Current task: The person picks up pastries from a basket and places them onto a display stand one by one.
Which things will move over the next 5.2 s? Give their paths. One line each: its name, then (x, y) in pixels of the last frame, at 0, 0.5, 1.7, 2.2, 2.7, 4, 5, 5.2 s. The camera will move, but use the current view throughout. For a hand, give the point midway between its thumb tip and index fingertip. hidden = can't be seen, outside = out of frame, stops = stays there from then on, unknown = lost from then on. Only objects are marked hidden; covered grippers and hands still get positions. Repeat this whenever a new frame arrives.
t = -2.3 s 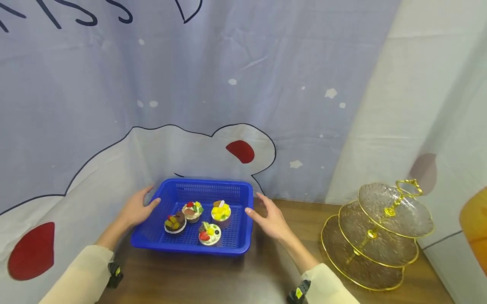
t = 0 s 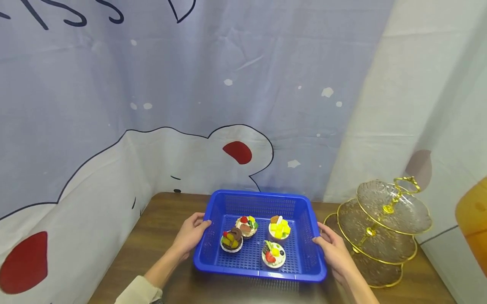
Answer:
cream cupcake with strawberry, brown biscuit and green fruit: (247, 225) (246, 226) (245, 225) (245, 225) (245, 224) (245, 220) (293, 204) (316, 203)
left hand: (208, 217) (207, 217) (213, 201) stops
right hand: (311, 229) (309, 232) (244, 210) (240, 217) (241, 222) (242, 221) (290, 205) (310, 202)

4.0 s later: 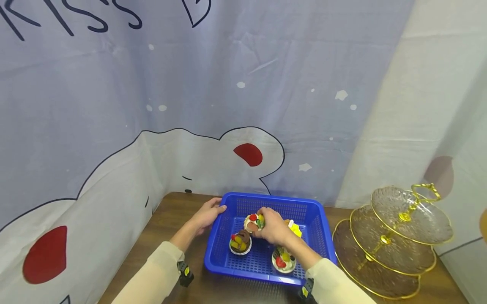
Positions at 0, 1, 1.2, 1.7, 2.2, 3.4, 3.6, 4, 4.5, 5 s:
cream cupcake with strawberry, brown biscuit and green fruit: (255, 223) (306, 208) (329, 208) (389, 201) (408, 204) (406, 213) stops
right hand: (252, 224) (302, 209) (323, 207) (384, 202) (403, 203) (381, 204) (349, 202) (282, 206) (245, 218) (238, 230)

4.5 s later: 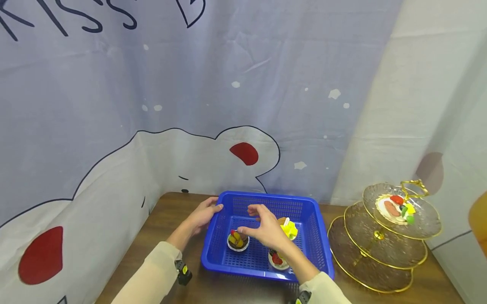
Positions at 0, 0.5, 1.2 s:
right hand: (241, 217) (234, 229) (235, 239)

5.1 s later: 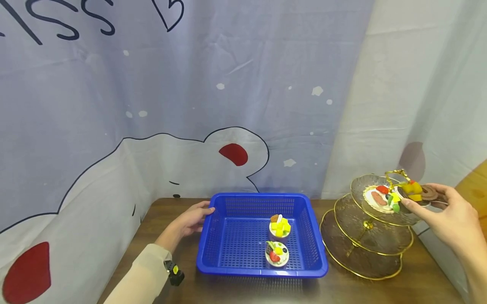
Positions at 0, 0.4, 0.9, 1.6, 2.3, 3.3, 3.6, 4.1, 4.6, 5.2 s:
cupcake with yellow mango cubes: (280, 226) (280, 226) (280, 226) (280, 226) (280, 226) (280, 226) (280, 226) (287, 219) (325, 220) (349, 224)
right hand: (409, 193) (409, 192) (421, 183) (325, 198) (278, 212) (275, 228) (275, 228) (282, 217) (321, 217) (344, 219)

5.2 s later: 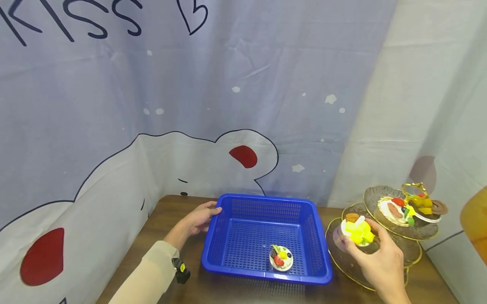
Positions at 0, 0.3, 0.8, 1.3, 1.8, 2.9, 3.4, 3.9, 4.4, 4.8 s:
right hand: (351, 227) (356, 229) (358, 227) (359, 226) (360, 223) (364, 227) (363, 243) (314, 240) (280, 243) (273, 248)

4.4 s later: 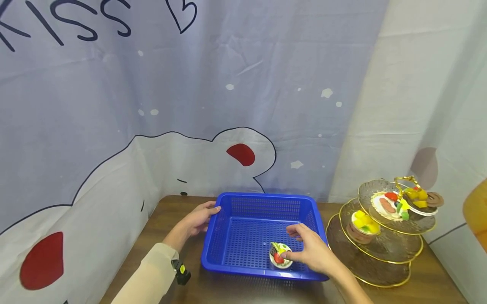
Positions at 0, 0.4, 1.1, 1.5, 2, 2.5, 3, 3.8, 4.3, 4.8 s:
white cupcake with strawberry, blueberry and chocolate wedge: (281, 256) (281, 256) (281, 255) (280, 255) (283, 241) (314, 246) (353, 248) (406, 258) (407, 250) (404, 239)
right hand: (280, 241) (274, 246) (276, 254) (276, 255) (276, 242) (307, 243) (349, 247) (401, 254) (405, 244) (400, 232)

